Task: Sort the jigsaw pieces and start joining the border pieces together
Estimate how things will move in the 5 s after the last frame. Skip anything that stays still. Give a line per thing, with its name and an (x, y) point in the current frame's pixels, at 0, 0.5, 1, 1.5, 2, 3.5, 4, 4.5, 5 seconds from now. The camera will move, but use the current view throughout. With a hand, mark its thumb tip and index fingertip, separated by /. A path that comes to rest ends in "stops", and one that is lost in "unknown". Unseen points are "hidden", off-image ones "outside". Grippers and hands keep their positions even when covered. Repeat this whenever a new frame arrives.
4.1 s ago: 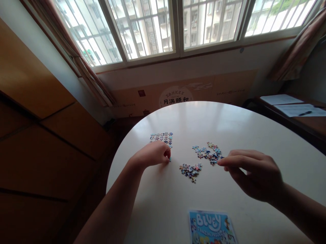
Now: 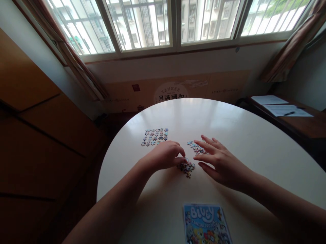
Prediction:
blue patterned jigsaw piece: hidden hidden hidden (182, 161) (180, 155) (155, 150) stops
left hand: (184, 161)/(185, 159) (184, 161)/(184, 160) (184, 156)/(186, 153) (182, 160)/(185, 159) (180, 155)/(184, 155) (156, 150)/(159, 148) (153, 152)/(154, 152) stops

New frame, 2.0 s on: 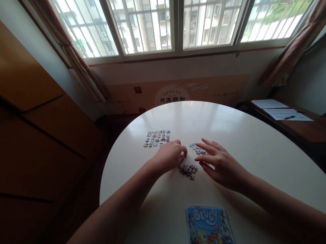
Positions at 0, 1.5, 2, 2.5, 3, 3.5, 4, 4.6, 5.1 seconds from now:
blue patterned jigsaw piece: (183, 157) (158, 152) stops
pinkish jigsaw piece: hidden hidden hidden hidden hidden hidden (195, 167) (206, 159) (165, 139)
left hand: (183, 157)/(187, 156) (159, 151)/(162, 149) (156, 153)/(157, 153) (155, 154)/(158, 153) (157, 153)/(158, 153) (157, 153)/(158, 153) (156, 151)/(154, 151) (208, 160)/(209, 163) (167, 144)/(168, 142)
right hand: (203, 162)/(195, 162) (208, 162)/(198, 162) (208, 162)/(198, 162) (207, 162)/(198, 163) (207, 162)/(198, 163) (200, 167)/(194, 166) (199, 166)/(196, 168) (213, 162)/(208, 161) (212, 162)/(208, 163)

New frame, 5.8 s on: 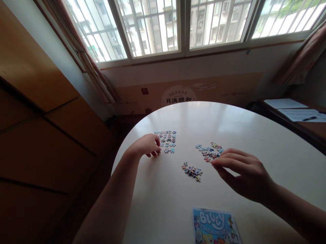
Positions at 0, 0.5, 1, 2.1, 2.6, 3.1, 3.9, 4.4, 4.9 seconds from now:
multicolored jigsaw piece: hidden hidden hidden hidden hidden hidden (205, 176) (211, 181) (210, 165)
left hand: (160, 153)/(159, 148) (156, 154)/(156, 150) (156, 152)/(157, 150) (182, 169)/(176, 164) (183, 164)/(176, 160) (191, 167)/(181, 163) (192, 163)/(186, 163) (198, 174)/(191, 172) (209, 172)/(210, 173)
right hand: (217, 167)/(212, 168) (216, 167)/(212, 168) (215, 167)/(212, 168) (212, 167)/(211, 170) (213, 167)/(207, 165) (213, 171)/(211, 172) (208, 176)/(204, 173) (214, 181)/(215, 181) (213, 168)/(216, 170)

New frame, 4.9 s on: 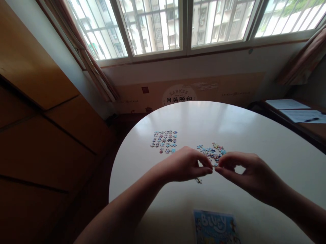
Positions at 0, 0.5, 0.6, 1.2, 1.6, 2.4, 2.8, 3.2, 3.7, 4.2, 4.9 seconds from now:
multicolored jigsaw piece: (213, 167) (215, 161) (214, 160) (157, 146) (155, 150) (154, 151) (155, 152) stops
left hand: (212, 174)/(213, 174) (214, 166)/(211, 165) (214, 166)/(212, 164) (158, 146)/(159, 146) (154, 151)/(156, 149) (156, 153)/(147, 155) (157, 154)/(147, 153) (152, 153)/(150, 152) (152, 153)/(153, 152) (153, 152)/(154, 151) (171, 145)/(170, 148)
right hand: (216, 170)/(219, 172) (216, 165)/(215, 166) (215, 165)/(214, 167) (214, 169)/(211, 171) (215, 173)/(213, 175) (215, 177)/(214, 180) (215, 177)/(214, 181) (215, 176)/(214, 181) (215, 176)/(214, 180) (214, 176)/(213, 180) (215, 183)/(212, 190)

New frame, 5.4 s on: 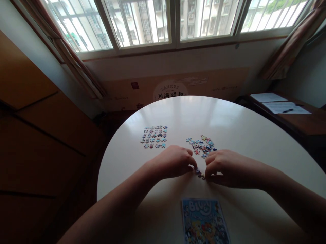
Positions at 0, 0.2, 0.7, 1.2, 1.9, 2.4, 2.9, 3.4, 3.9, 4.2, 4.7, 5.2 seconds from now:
blue and purple jigsaw piece: (197, 171) (195, 169) (193, 170) (193, 168) (198, 172) (200, 161) (138, 136) (136, 149) (139, 149) (139, 149) (140, 147) hidden
red and blue jigsaw piece: (203, 177) (200, 174) (201, 174) hidden hidden (205, 169) (205, 169) (205, 169) (205, 169) (205, 169) (205, 168) hidden
left hand: (191, 170)/(196, 173) (189, 167)/(194, 170) (188, 166)/(192, 168) (177, 149)/(180, 151) (180, 150)/(182, 151) (199, 163)/(200, 163) (141, 137)/(139, 139) (137, 151)/(134, 151) (141, 150)/(135, 151) (142, 150)/(136, 151) (142, 149)/(136, 150) (159, 141)/(154, 145)
right hand: (212, 177)/(210, 185) (210, 175)/(207, 181) (207, 173)/(206, 177) (199, 168)/(194, 165) (203, 175)/(200, 174) (202, 162)/(202, 164) (204, 160)/(201, 161) (205, 161)/(201, 163) (204, 161)/(200, 163) (206, 157)/(200, 157) (211, 165)/(207, 170) (195, 165)/(187, 160)

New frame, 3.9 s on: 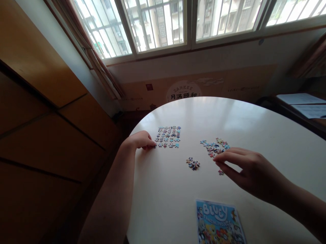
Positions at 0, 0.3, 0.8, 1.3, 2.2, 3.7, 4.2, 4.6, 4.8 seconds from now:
red and blue jigsaw piece: (222, 172) (222, 172) (221, 171) hidden hidden hidden (221, 165) stops
dark blue jigsaw piece: hidden hidden hidden hidden (199, 165) (199, 166) (213, 150) (217, 149) (216, 149)
pale orange and blue jigsaw piece: hidden hidden hidden hidden (192, 158) (195, 150) stops
left hand: (156, 147)/(151, 148) (157, 148)/(152, 148) (157, 146)/(152, 147) (174, 140)/(169, 144) (187, 162)/(196, 159) (187, 161)/(190, 163) (188, 163)/(191, 164) (193, 155)/(192, 156) (203, 148)/(202, 150)
right hand: (221, 164)/(216, 165) (223, 160)/(216, 159) (227, 169)/(223, 173) (210, 166)/(202, 161) (204, 167)/(200, 162) (202, 168)/(199, 165) (216, 153)/(212, 149) (219, 153)/(215, 148) (221, 154)/(215, 149)

